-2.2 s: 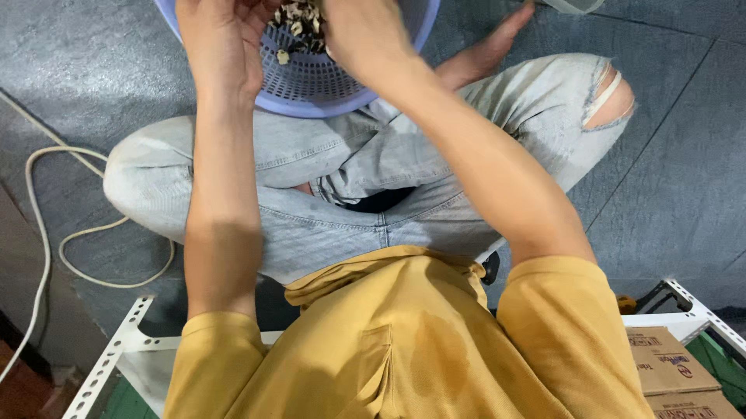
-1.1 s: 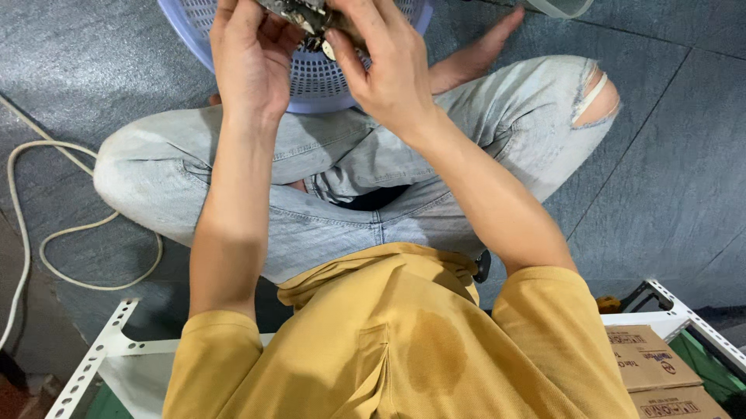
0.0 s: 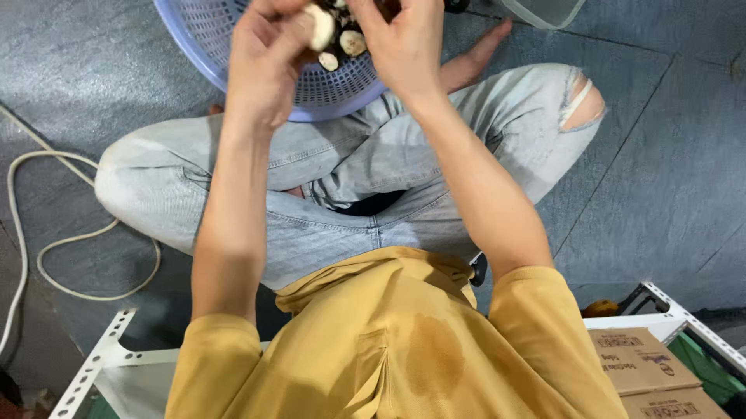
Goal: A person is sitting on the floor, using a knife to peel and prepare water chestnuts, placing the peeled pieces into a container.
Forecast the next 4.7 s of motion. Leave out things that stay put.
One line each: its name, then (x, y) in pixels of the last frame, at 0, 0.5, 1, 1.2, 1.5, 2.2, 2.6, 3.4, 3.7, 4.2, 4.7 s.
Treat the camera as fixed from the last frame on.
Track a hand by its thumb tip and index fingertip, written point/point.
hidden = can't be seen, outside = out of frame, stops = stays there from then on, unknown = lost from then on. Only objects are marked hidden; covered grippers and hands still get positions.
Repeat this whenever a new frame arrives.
wooden-handled knife: (329, 14) (348, 6) outside hidden hidden hidden hidden (313, 2) outside outside (310, 1)
peeled pale water chestnut: (317, 27) (306, 17) (311, 20) outside (320, 29) (291, 3) (302, 6) outside outside outside hidden
left hand: (307, 20)/(298, 2) (301, 9)/outside (303, 12)/outside outside (311, 20)/outside outside outside (274, 1)/outside outside outside outside

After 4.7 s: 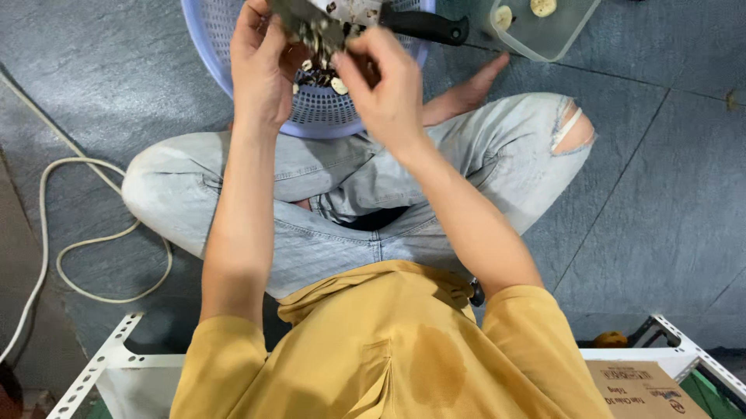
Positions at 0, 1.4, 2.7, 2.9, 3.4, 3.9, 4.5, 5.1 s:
wooden-handled knife: (324, 33) (320, 31) (322, 36) (333, 37) (309, 33) (330, 15) (328, 18) (313, 24)
peeled pale water chestnut: hidden hidden (270, 3) (269, 4) (279, 9) (289, 15) stops
left hand: (289, 13)/(284, 10) (293, 20)/(278, 18) (271, 8)/(258, 6) (264, 7)/(256, 1) (269, 13)/(263, 11) (283, 17)/(276, 13) (278, 13)/outside (278, 10)/(277, 5)
right hand: (341, 51)/(356, 58) (335, 54)/(353, 64) (347, 49)/(352, 75) (353, 45)/(354, 67) (330, 57)/(336, 50) (342, 37)/(349, 37) (343, 40)/(351, 41) (334, 49)/(340, 49)

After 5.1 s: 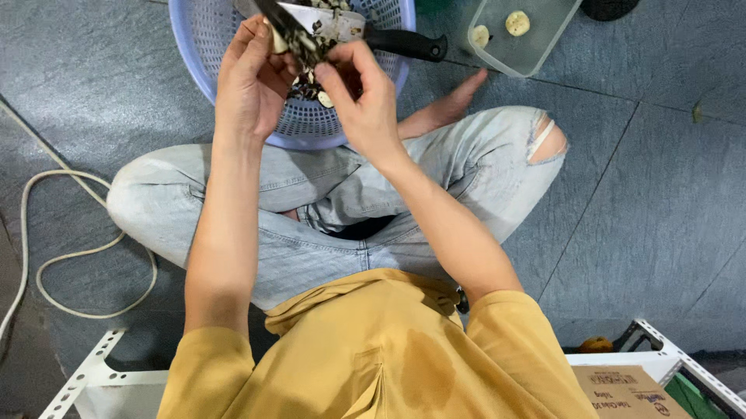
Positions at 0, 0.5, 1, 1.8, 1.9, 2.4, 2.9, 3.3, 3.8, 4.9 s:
wooden-handled knife: (303, 43) (306, 42) (301, 41) (316, 37) (297, 49) (301, 47) (300, 51) (312, 37) (317, 29) (312, 38)
left hand: (269, 30)/(269, 25) (276, 38)/(273, 27) (277, 34)/(274, 36) (278, 39)/(273, 34) (275, 39)/(268, 44) (279, 41)/(273, 36) (274, 35)/(266, 26) (274, 35)/(268, 26) (274, 33)/(270, 25) (268, 34)/(260, 9)
right hand: (323, 66)/(329, 66) (325, 67)/(332, 66) (326, 64)/(334, 64) (331, 61)/(341, 61) (322, 73)/(331, 68) (318, 75)/(331, 70) (322, 73)/(330, 70) (328, 64)/(344, 71) (331, 55)/(349, 69) (326, 66)/(346, 79)

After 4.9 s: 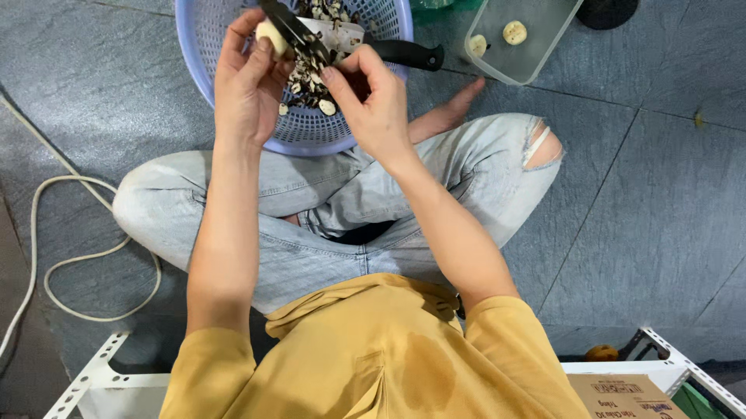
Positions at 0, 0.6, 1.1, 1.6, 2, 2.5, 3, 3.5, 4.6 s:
wooden-handled knife: (310, 47) (299, 50) (303, 42) (299, 47) (319, 33) (324, 32) (330, 30) (297, 43) (297, 42)
peeled pale water chestnut: (272, 38) (270, 48) (289, 61) (290, 49) (290, 39) (287, 35) (293, 42) hidden hidden
left hand: (269, 43)/(261, 20) (271, 46)/(265, 32) (278, 56)/(271, 40) (288, 57)/(276, 34) (293, 63)/(283, 21) (287, 57)/(276, 13) (291, 61)/(284, 21) (283, 56)/(274, 32) (284, 51)/(264, 23)
right hand: (324, 73)/(344, 86) (319, 75)/(335, 83) (324, 68)/(342, 79) (321, 75)/(341, 84) (332, 57)/(351, 72) (338, 50)/(362, 70) (338, 45)/(362, 67) (316, 71)/(334, 79) (320, 64)/(339, 77)

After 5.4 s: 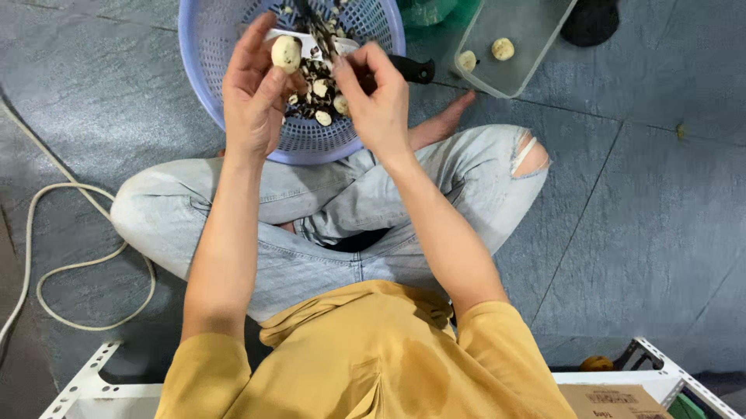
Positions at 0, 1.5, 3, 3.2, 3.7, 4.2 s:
wooden-handled knife: (323, 41) (319, 39) (298, 52) (339, 29) (321, 27) (320, 51)
peeled pale water chestnut: (286, 54) (291, 56) hidden (288, 56) (193, 38) (213, 41)
left hand: (283, 71)/(270, 21) (293, 70)/(280, 44) (290, 67)/(272, 43) (291, 67)/(278, 43) (180, 40)/(184, 22) (191, 43)/(207, 27)
right hand: (337, 58)/(357, 81) (331, 64)/(353, 82) (323, 77)/(341, 86) (348, 52)/(364, 72) (334, 68)/(347, 59) (333, 84)/(337, 73)

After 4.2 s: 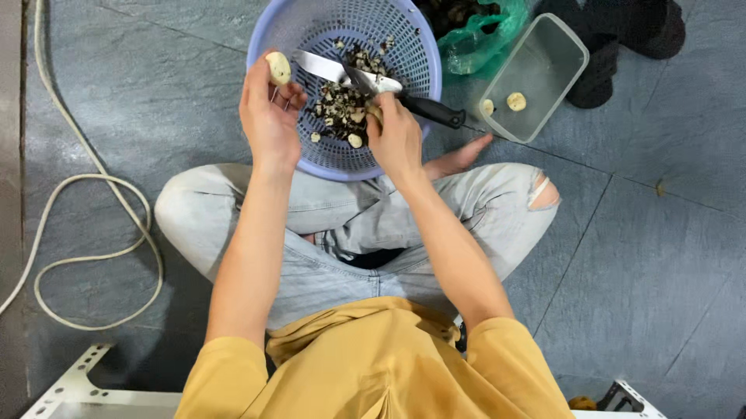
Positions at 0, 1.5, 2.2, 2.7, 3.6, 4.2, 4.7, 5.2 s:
wooden-handled knife: (364, 87) hidden (410, 57) (349, 111) (375, 80) (365, 95) (364, 103) (366, 96)
peeled pale water chestnut: (277, 68) (481, 68) (501, 126) stops
partly peeled dark-skinned water chestnut: hidden (380, 92) (380, 92) (376, 99) (367, 115) (343, 99) (340, 99) (346, 103)
left hand: (260, 66)/(273, 55) (338, 109)/(341, 108) (359, 131)/(357, 121) (325, 103)/(323, 99) (365, 116)/(361, 103) (339, 100)/(334, 101) (338, 98)/(333, 94) (339, 99)/(338, 94)
right hand: (370, 116)/(376, 107) (467, 84)/(482, 63) (416, 85)/(420, 80) (366, 129)/(372, 120) (384, 98)/(392, 101) (381, 111)/(389, 115) (379, 118)/(385, 120) (380, 112)/(389, 120)

